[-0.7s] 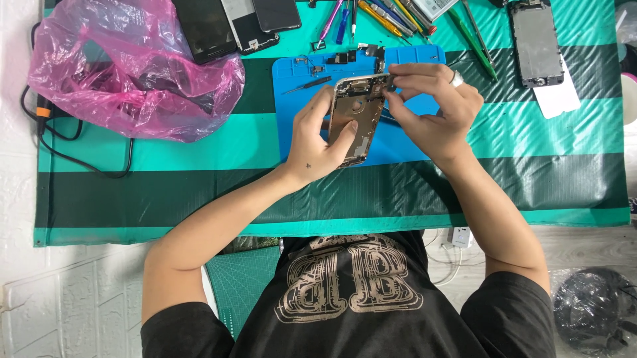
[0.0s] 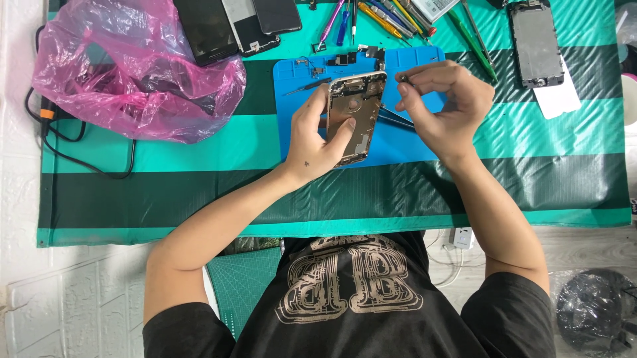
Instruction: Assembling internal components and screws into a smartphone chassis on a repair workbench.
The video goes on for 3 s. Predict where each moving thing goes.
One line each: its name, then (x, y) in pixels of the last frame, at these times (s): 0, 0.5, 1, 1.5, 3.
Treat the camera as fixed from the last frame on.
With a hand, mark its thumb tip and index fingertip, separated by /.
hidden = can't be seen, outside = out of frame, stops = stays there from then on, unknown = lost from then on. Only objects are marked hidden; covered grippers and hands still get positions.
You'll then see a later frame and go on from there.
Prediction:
open smartphone chassis: (354, 118) (354, 120) (356, 131) (361, 131) (362, 134)
small dark phone component: (401, 78) (388, 86) (380, 91) (377, 97) (378, 97)
left hand: (355, 118)/(345, 106) (351, 118)/(349, 99) (355, 125)/(356, 99) (359, 129)/(358, 99) (363, 133)/(358, 102)
right hand: (402, 79)/(416, 89) (388, 87)/(393, 95) (389, 92)/(386, 102) (389, 102)/(380, 104) (387, 92)/(389, 95)

